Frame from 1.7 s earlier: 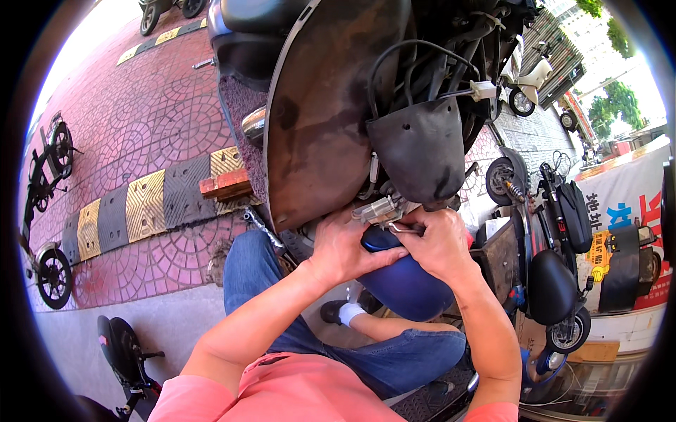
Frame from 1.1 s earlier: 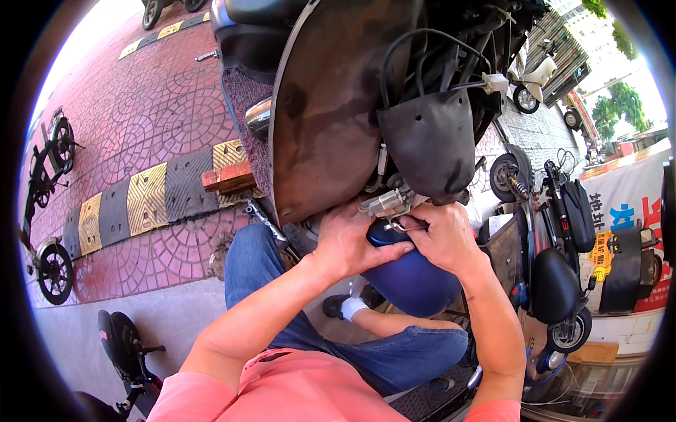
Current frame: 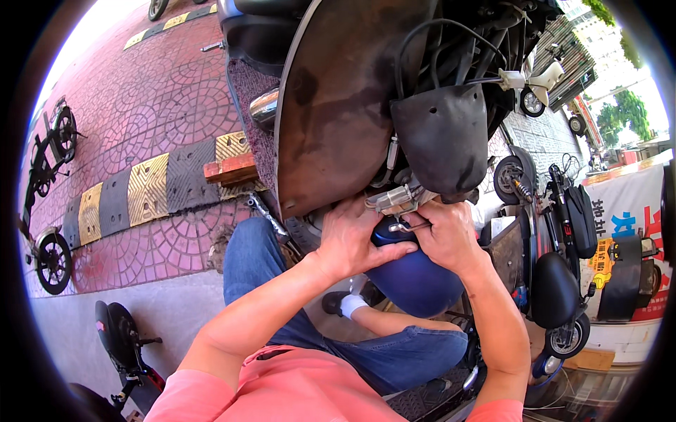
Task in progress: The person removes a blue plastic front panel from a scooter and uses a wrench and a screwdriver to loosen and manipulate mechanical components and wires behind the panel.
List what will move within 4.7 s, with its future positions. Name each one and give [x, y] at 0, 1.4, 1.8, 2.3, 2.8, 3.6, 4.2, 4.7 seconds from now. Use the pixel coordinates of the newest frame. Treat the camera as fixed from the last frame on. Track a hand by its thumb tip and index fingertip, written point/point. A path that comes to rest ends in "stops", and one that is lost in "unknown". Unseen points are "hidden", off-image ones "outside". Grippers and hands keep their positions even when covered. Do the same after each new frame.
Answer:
metal ring wrench: [412, 228] [413, 223] [411, 224] [412, 222] [411, 223] [413, 224] [438, 252] [464, 265]
left hand: [408, 248]/[395, 205] [408, 248]/[390, 202] [406, 247]/[395, 200] [410, 246]/[390, 198] [408, 249]/[375, 206] [409, 249]/[375, 204] [407, 242]/[371, 202] [406, 239]/[373, 211]
right hand: [410, 215]/[414, 215] [409, 216]/[413, 214] [409, 216]/[416, 215] [412, 215]/[416, 213] [411, 215]/[417, 215] [410, 216]/[419, 217] [446, 259]/[441, 250] [477, 295]/[459, 255]

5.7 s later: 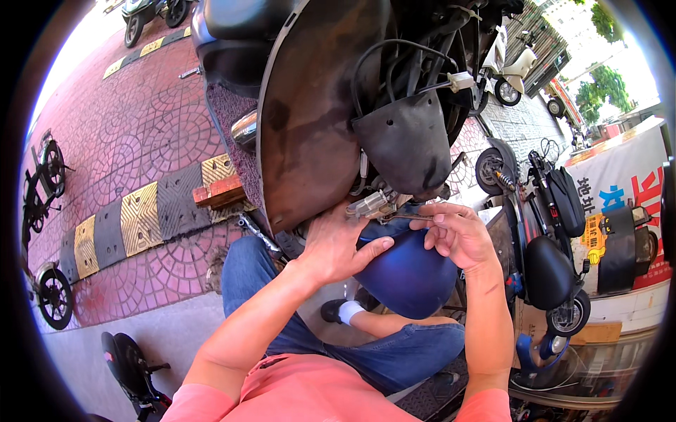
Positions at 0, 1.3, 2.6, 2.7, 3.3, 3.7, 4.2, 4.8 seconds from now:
metal ring wrench: [410, 217] [415, 213] [407, 208] [407, 206] [406, 209] [374, 236] [415, 211] [414, 218]
blue plastic front fender: [408, 270] [407, 269] [408, 265] [409, 266] [409, 265] [418, 258] [408, 268] [401, 266]
left hand: [388, 243]/[375, 207] [382, 243]/[372, 211] [381, 246]/[370, 212] [381, 246]/[370, 211] [376, 247]/[365, 214] stops
right hand: [439, 216]/[422, 209] [444, 210]/[430, 207] [443, 201]/[431, 205] [441, 197]/[430, 201] [438, 201]/[428, 200] [364, 266]/[365, 260] [446, 202]/[432, 209] [447, 215]/[427, 218]

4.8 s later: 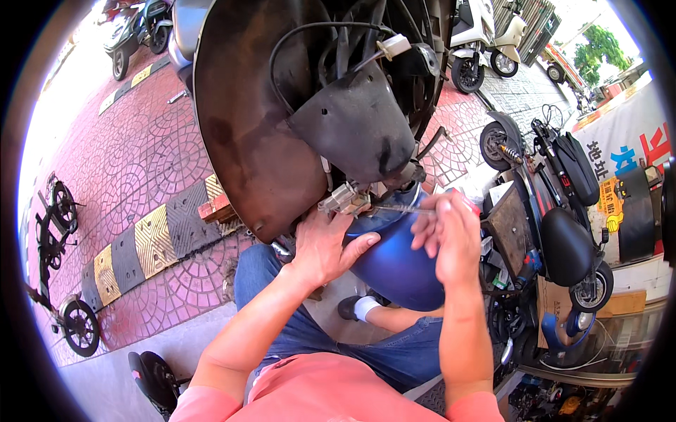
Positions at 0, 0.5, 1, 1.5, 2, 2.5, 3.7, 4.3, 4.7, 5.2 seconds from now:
metal ring wrench: [406, 209] [362, 242] [409, 199] [401, 193] [366, 241] [409, 197] [351, 241] [402, 214] [391, 224] [358, 240]
blue plastic front fender: [401, 260] [415, 252] [407, 260] [406, 260] [419, 251] [410, 261] [413, 254] [400, 261] [399, 255] [414, 252]
right hand: [440, 202]/[420, 207] [360, 273]/[357, 268] [444, 182]/[430, 192] [429, 170]/[418, 174] [353, 267]/[361, 263] [439, 181]/[427, 188] [338, 275]/[340, 269] [437, 218]/[423, 219] [414, 233]/[402, 231] [345, 274]/[349, 270]

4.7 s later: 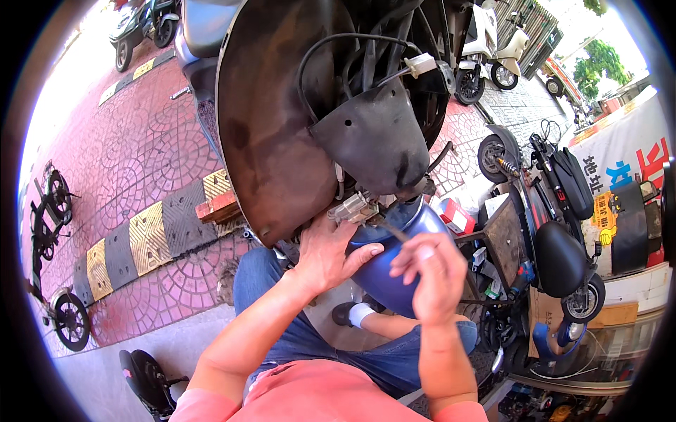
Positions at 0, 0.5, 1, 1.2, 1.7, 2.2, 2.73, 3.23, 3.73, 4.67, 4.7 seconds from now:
metal ring wrench: [397, 233] [365, 248] [413, 212] [391, 249] [414, 210] [395, 235] [374, 251] [412, 204] stops
blue plastic front fender: [401, 264] [416, 261] [408, 269] [415, 258] [409, 269] [404, 265] [414, 264] [409, 269] stops
right hand: [420, 243]/[407, 241] [350, 281]/[354, 277] [451, 206]/[433, 207] [392, 275]/[386, 270] [453, 195]/[436, 203] [417, 245]/[401, 244] [352, 287]/[361, 280] [450, 184]/[434, 195] [442, 183]/[427, 191] [449, 196]/[432, 198] [450, 191]/[433, 193]

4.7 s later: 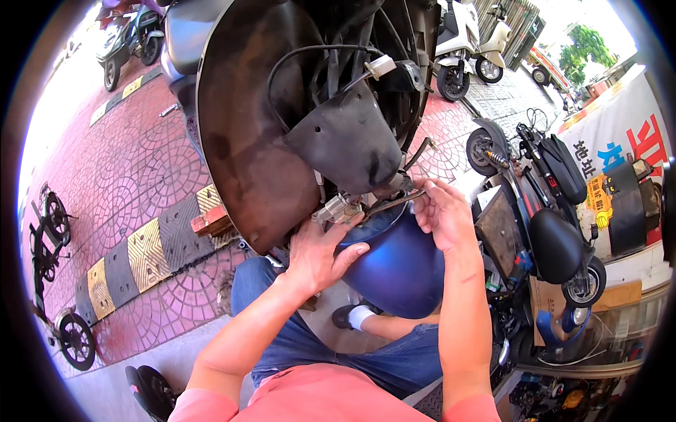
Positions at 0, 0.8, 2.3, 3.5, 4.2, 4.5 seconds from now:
metal ring wrench: [396, 202] [393, 214] [392, 209] [327, 247] [383, 223] [376, 237]
blue plastic front fender: [394, 266] [389, 269] [391, 271] [393, 267] [383, 274] [377, 273]
left hand: [362, 250]/[353, 214] [360, 251]/[352, 216] [354, 247]/[345, 216] [351, 248]/[339, 220] [351, 245]/[343, 217] [351, 248]/[340, 224]
right hand: [430, 185]/[414, 189] [425, 206]/[415, 208] [431, 197]/[416, 200] [297, 276]/[308, 265] [418, 219]/[402, 227] [393, 245]/[381, 254]

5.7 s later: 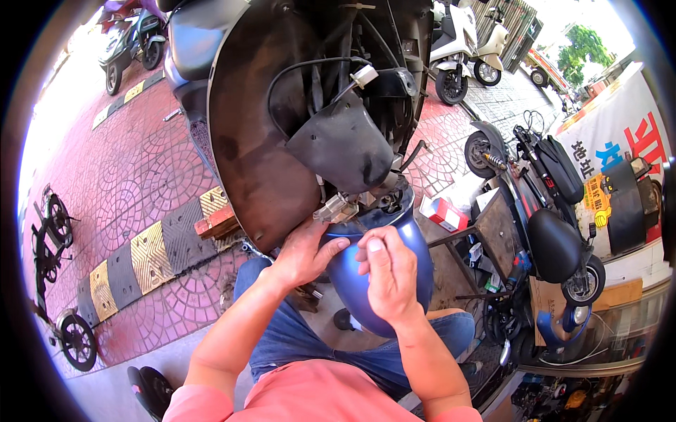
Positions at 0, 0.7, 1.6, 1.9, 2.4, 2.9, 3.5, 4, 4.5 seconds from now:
metal ring wrench: [360, 230] [377, 217] [366, 235] [344, 241] [313, 244] [325, 229] [443, 257] [425, 194] [399, 187]
blue plastic front fender: [375, 272] [376, 278] [369, 275] [376, 272] [369, 273] [373, 272] [369, 273] [388, 267] [397, 266]
left hand: [346, 242]/[333, 224] [351, 242]/[333, 227] [353, 243]/[335, 209] [353, 246]/[338, 217] [353, 257]/[340, 214] [346, 238]/[330, 199] [345, 237]/[326, 198] [357, 239]/[351, 221] [384, 233]/[379, 207]
right hand: [376, 239]/[364, 245] [405, 213]/[391, 219] [351, 271]/[361, 246] [312, 291]/[331, 258] [271, 286]/[292, 248] [292, 250]/[292, 247] [446, 288]/[437, 282] [450, 187]/[440, 199] [424, 164]/[416, 181]

